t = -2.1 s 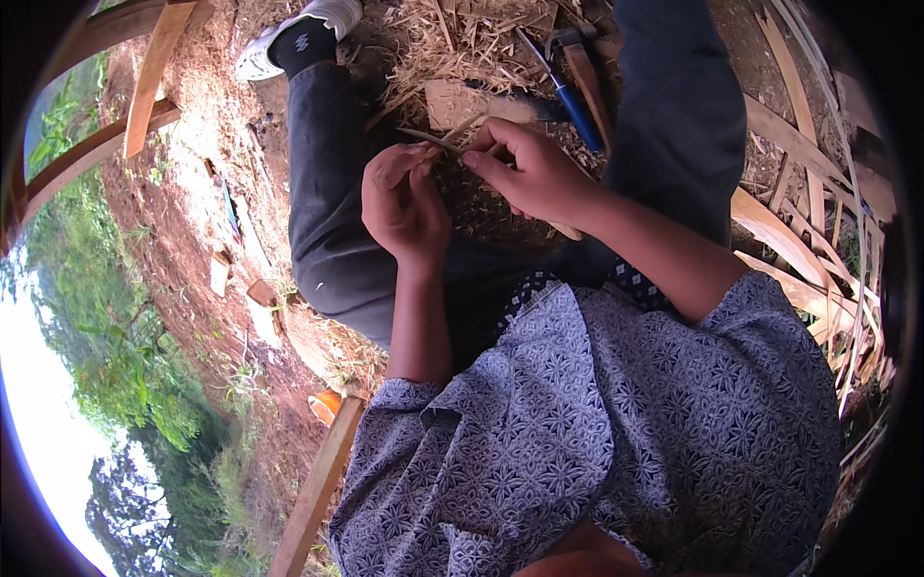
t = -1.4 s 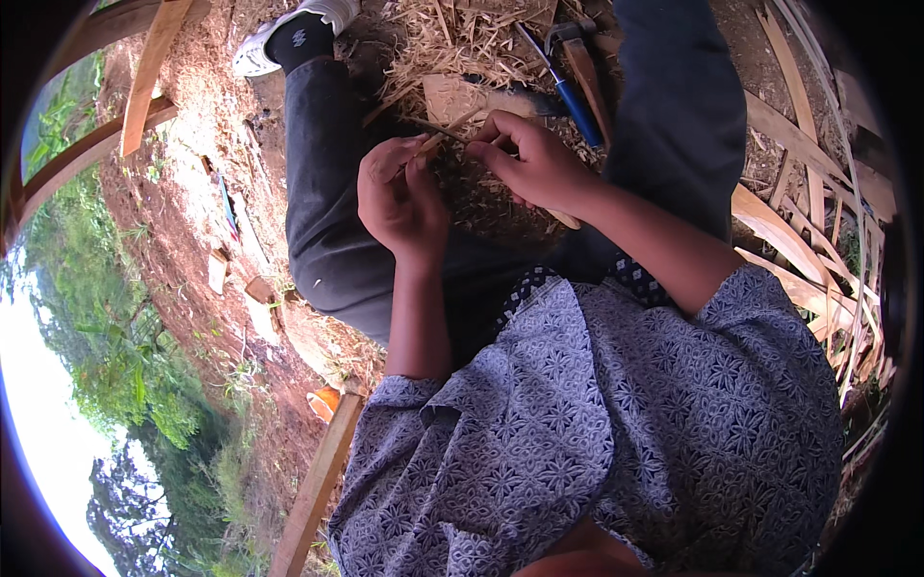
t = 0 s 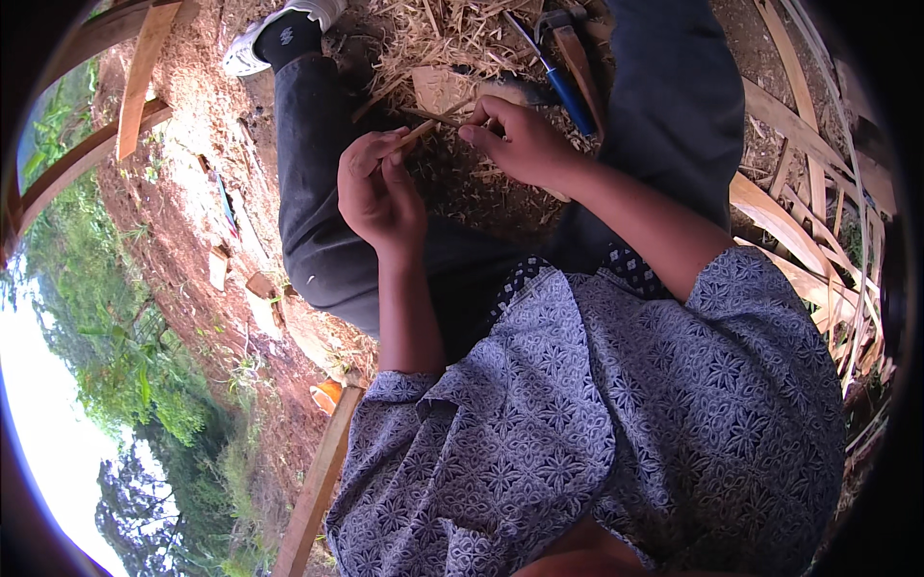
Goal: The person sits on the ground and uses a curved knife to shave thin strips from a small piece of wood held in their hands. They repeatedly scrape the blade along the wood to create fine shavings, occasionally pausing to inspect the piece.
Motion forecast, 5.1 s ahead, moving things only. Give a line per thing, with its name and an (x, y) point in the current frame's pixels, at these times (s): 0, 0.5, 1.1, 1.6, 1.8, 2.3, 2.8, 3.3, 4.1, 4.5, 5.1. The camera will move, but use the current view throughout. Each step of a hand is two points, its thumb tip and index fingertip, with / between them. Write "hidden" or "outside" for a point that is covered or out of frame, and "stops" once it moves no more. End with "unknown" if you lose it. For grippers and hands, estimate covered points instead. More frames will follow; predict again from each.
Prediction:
curved knife with wooden handle: (458, 125) (467, 124) (460, 130) (457, 129) (476, 118) (476, 121) (476, 119) (462, 128) (463, 128) (479, 123) (461, 134)
left hand: (388, 149)/(392, 135) (403, 148)/(399, 137) (410, 147)/(403, 142) (412, 144)/(401, 144) (412, 143)/(403, 143) (413, 143)/(402, 140) (414, 143)/(400, 143) (408, 145)/(397, 145) (401, 148)/(398, 145) (406, 147)/(399, 143) (413, 150)/(408, 149)

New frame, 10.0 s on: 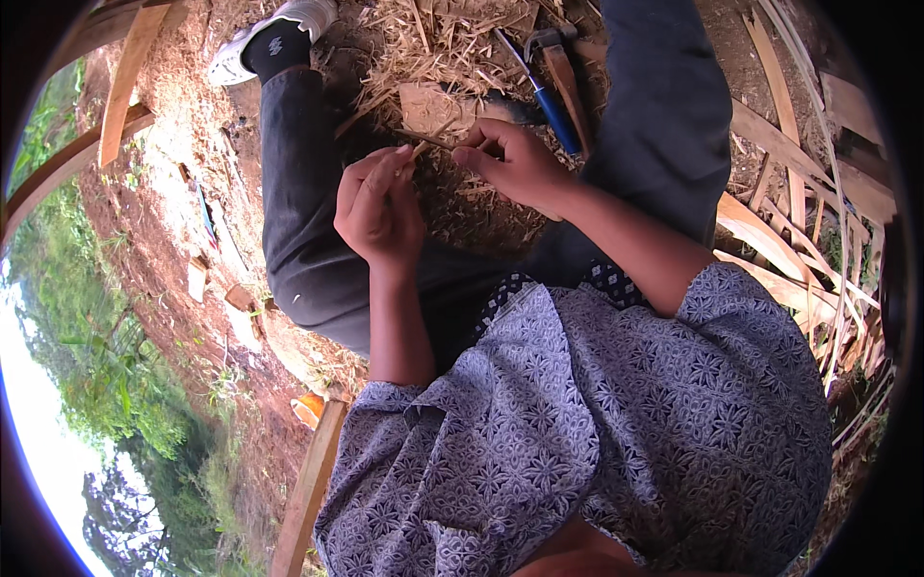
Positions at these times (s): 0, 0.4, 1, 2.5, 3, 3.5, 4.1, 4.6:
curved knife with wooden handle: (452, 149) (450, 143) (448, 136) (449, 134) (475, 133) (461, 133) (460, 133) (447, 136)
thin wooden stick: (416, 151) (409, 149) (406, 151) (407, 148) (407, 148) (403, 151) stops
left hand: (400, 161)/(403, 147) (393, 160)/(394, 147) (387, 159)/(390, 145) (389, 159)/(390, 148) (385, 161)/(388, 152) (382, 159)/(384, 146) (380, 159)/(381, 146) (374, 159)/(375, 146)

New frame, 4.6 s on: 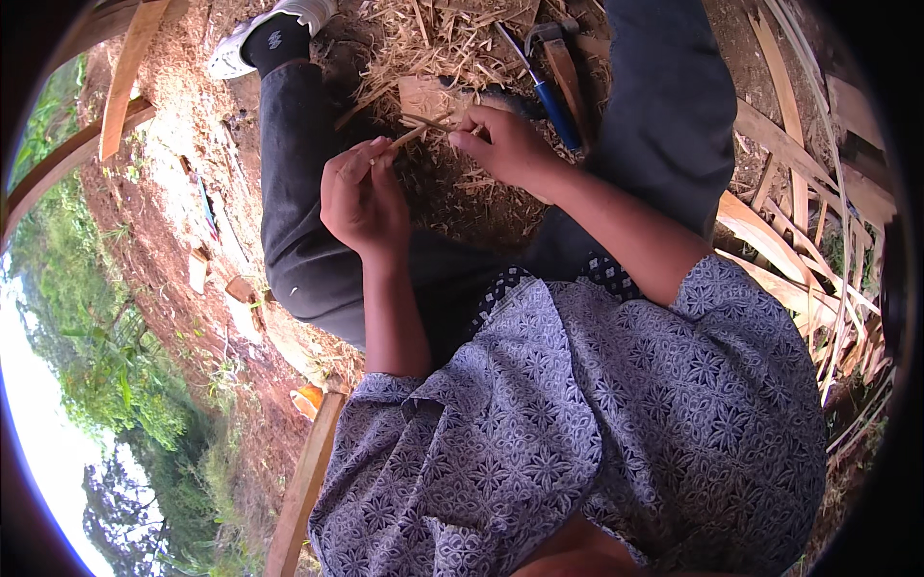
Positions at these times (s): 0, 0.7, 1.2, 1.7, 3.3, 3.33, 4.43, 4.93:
curved knife with wooden handle: (449, 130) (464, 142) (473, 148) (436, 137) (463, 125) (460, 126) (477, 119) (493, 106)
thin wooden stick: (397, 144) (384, 138) (361, 133) (378, 134) (398, 125) (399, 125) (402, 127) (403, 119)
left hand: (374, 153)/(375, 141) (350, 152)/(338, 140) (335, 136)/(326, 126) (360, 134)/(358, 129) (380, 129)/(377, 121) stops
right hand: (455, 142)/(469, 141) (455, 136)/(461, 140) (478, 148)/(463, 133) (457, 143)/(447, 130) (474, 137)/(466, 121) (471, 137)/(463, 121) (481, 128)/(472, 111) (497, 113)/(492, 99)

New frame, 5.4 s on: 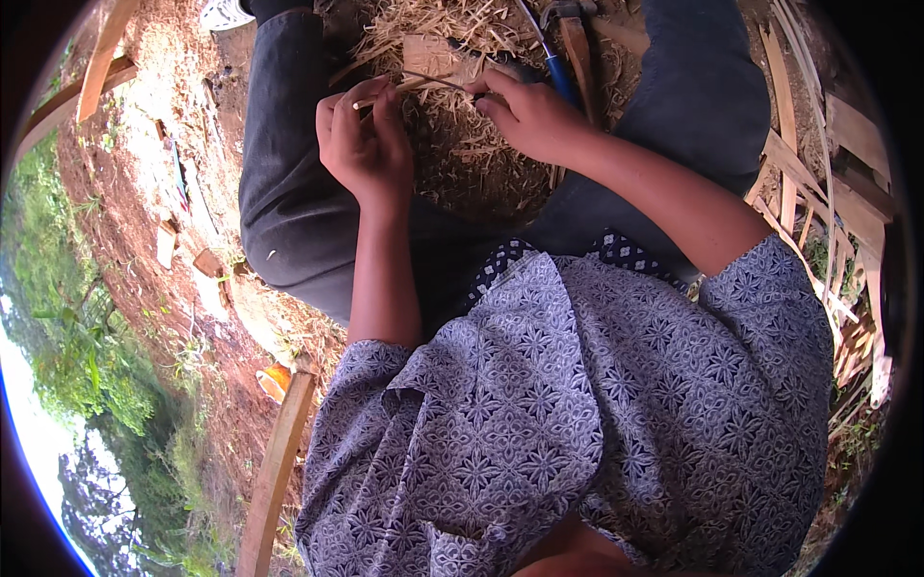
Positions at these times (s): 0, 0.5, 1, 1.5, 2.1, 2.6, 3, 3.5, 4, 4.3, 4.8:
curved knife with wooden handle: (474, 94) (509, 66) (564, 98) (633, 199) (574, 387) (578, 407) (643, 386) (595, 309) (563, 322) (578, 302) (702, 217)
thin wooden stick: (401, 88) (388, 100) (453, 112) (454, 204) (566, 382) (522, 395) (561, 306) (496, 281) (388, 322) (349, 299) (319, 458)
left hand: (380, 91)/(380, 84) (339, 91)/(328, 70) (348, 66)/(378, 42) (463, 296)/(493, 297) (555, 429)/(526, 370) (554, 431)/(547, 385) (536, 361)/(508, 352) (441, 391)/(472, 322) (366, 339)/(397, 312) (310, 314)/(357, 274) (320, 477)/(301, 428)
right hand: (481, 101)/(473, 85) (513, 63)/(500, 67) (518, 174)/(532, 134) (622, 235)/(558, 157) (569, 406)/(544, 359) (557, 408)/(535, 395) (593, 411)/(545, 338) (510, 345)/(511, 294) (499, 340)/(493, 307) (541, 310)/(507, 294) (641, 223)/(614, 84)

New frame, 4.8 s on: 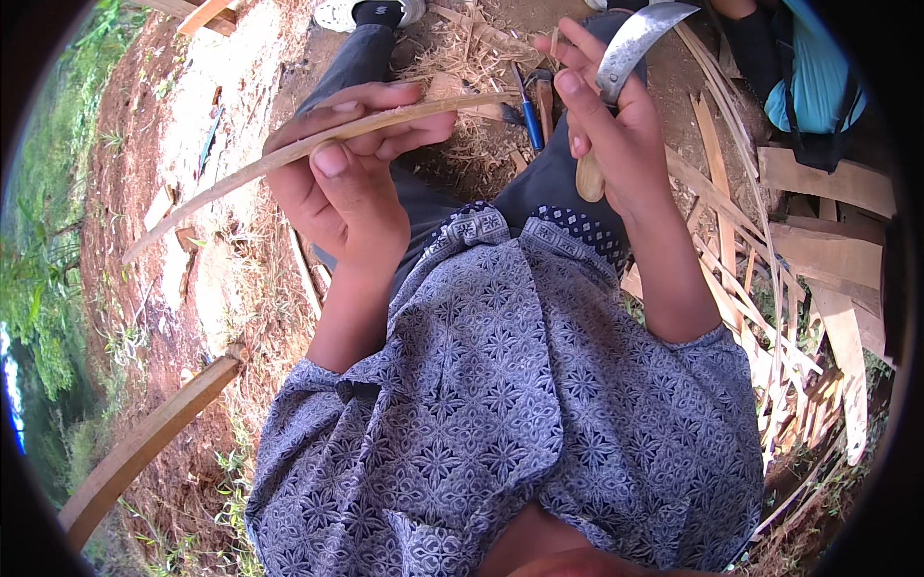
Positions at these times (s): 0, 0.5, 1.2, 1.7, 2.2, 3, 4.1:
curved knife with wooden handle: (608, 89) (584, 62) (549, 109) (567, 84) (675, 63) (584, 60) (548, 94)
thin wooden stick: (321, 140) (456, 168) (487, 129) (497, 113) (477, 122) (506, 129) (484, 129)
left hand: (312, 145)/(340, 98) (467, 121)/(508, 124) (490, 113)/(488, 63) (494, 118)/(513, 86) (480, 123)/(489, 66) (507, 133)/(503, 73) (485, 126)/(501, 101)
right hand: (567, 67)/(555, 38) (539, 59)/(526, 61) (528, 116)/(521, 88) (542, 100)/(558, 75) (675, 27)/(691, 26) (560, 74)/(580, 56) (521, 110)/(539, 92)

